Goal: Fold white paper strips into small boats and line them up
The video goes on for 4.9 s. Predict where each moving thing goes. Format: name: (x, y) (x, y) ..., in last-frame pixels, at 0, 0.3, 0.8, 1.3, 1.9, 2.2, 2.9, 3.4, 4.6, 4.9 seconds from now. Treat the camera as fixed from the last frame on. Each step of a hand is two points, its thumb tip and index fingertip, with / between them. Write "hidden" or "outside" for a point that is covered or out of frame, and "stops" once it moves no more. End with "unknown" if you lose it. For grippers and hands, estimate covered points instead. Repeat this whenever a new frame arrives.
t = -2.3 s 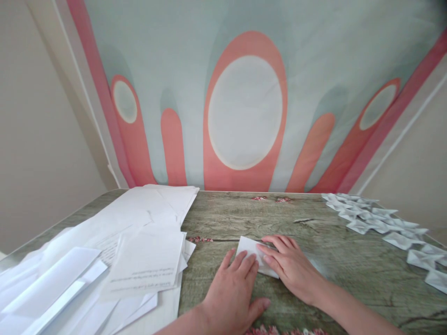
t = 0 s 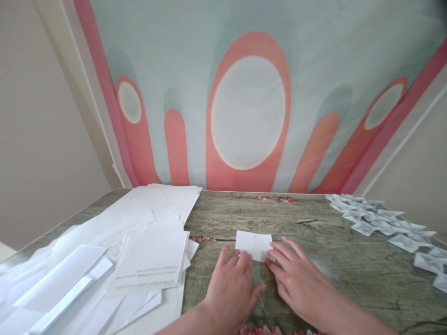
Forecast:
left hand: (266, 287)/(255, 260) (265, 286)/(255, 259) (266, 287)/(258, 260) (246, 275)/(239, 265) (260, 283)/(258, 264) stops
right hand: (271, 277)/(263, 265) (282, 274)/(272, 264) (274, 271)/(264, 263) (276, 265)/(268, 265) (276, 265)/(266, 262) (279, 265)/(266, 263) (270, 256)/(271, 261) (261, 247)/(268, 254) stops

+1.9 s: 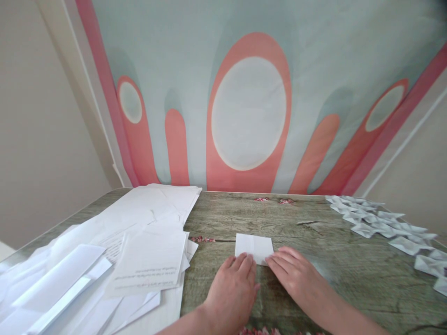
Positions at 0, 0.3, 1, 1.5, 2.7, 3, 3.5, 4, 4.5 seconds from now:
right hand: (276, 266)/(266, 264) (279, 267)/(266, 265) (270, 258)/(271, 262) (261, 249)/(267, 255) (259, 248)/(267, 253) (259, 247)/(267, 253) (259, 249)/(267, 253) (259, 249)/(267, 252) (262, 248)/(264, 250)

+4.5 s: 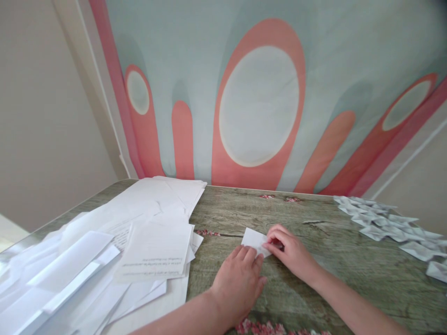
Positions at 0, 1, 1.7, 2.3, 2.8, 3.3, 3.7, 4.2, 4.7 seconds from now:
left hand: (267, 280)/(265, 258) (268, 281)/(265, 255) (268, 281)/(265, 255) (267, 280)/(262, 259) (266, 278)/(263, 256) (246, 261)/(249, 258) (246, 259)/(249, 258) (259, 275)/(259, 275) (252, 263)/(256, 264)
right hand: (267, 244)/(269, 246) (274, 267)/(266, 258) (281, 265)/(266, 256) (299, 256)/(280, 249) (277, 266)/(264, 256) (277, 265)/(263, 256) (276, 262)/(260, 254) (272, 259)/(262, 260) (270, 261)/(261, 260)

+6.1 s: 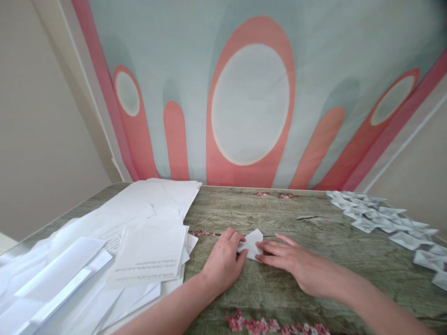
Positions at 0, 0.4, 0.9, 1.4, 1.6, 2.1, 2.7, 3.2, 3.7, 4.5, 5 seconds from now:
left hand: (243, 250)/(247, 246) (269, 294)/(259, 256) unknown
right hand: (299, 269)/(256, 259) (299, 272)/(257, 260) (300, 269)/(258, 257) (301, 269)/(259, 264) (298, 270)/(259, 266) (294, 270)/(261, 270) (288, 272)/(257, 268) (289, 270)/(258, 270) (281, 273)/(255, 269) (264, 262)/(249, 261) (257, 256)/(251, 261)

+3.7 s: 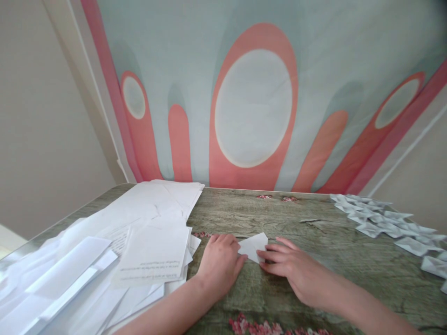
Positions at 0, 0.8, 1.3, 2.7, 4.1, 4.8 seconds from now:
left hand: (245, 257)/(242, 253) (243, 249)/(238, 240) (241, 251)/(237, 240) (244, 255)/(243, 243) (246, 257)/(253, 249) (248, 257)/(254, 252)
right hand: (285, 276)/(258, 272) (267, 265)/(252, 264) (260, 259)/(254, 263) (261, 264)/(252, 260) (263, 262)/(252, 246) (262, 262)/(253, 249)

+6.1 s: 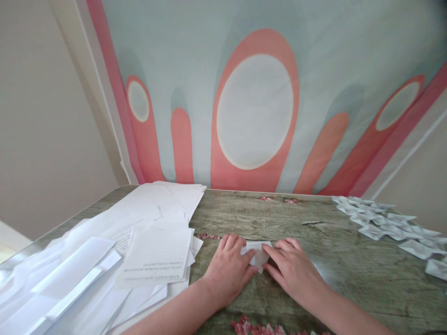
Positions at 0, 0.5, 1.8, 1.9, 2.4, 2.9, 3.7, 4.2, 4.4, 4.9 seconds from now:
small folded white paper: (258, 254) (258, 254) (256, 254) (255, 254) (256, 253) (257, 254) (259, 269) (260, 273) (259, 268) (256, 252)
left hand: (258, 268)/(257, 254) (258, 269)/(258, 254) (253, 267)/(245, 252) (252, 267)/(243, 252) (245, 257)/(239, 256) (242, 252)/(241, 243) (249, 272)/(241, 254) (250, 274)/(246, 253) (251, 272)/(247, 254) (242, 257)/(249, 254)
right hand: (268, 262)/(262, 249) (279, 260)/(268, 250) (278, 260)/(262, 250) (278, 260)/(263, 250) (282, 254)/(268, 252) (270, 252)/(269, 246) (273, 268)/(274, 260) (272, 270)/(275, 270) (271, 260)/(274, 265) (275, 255)/(270, 261)

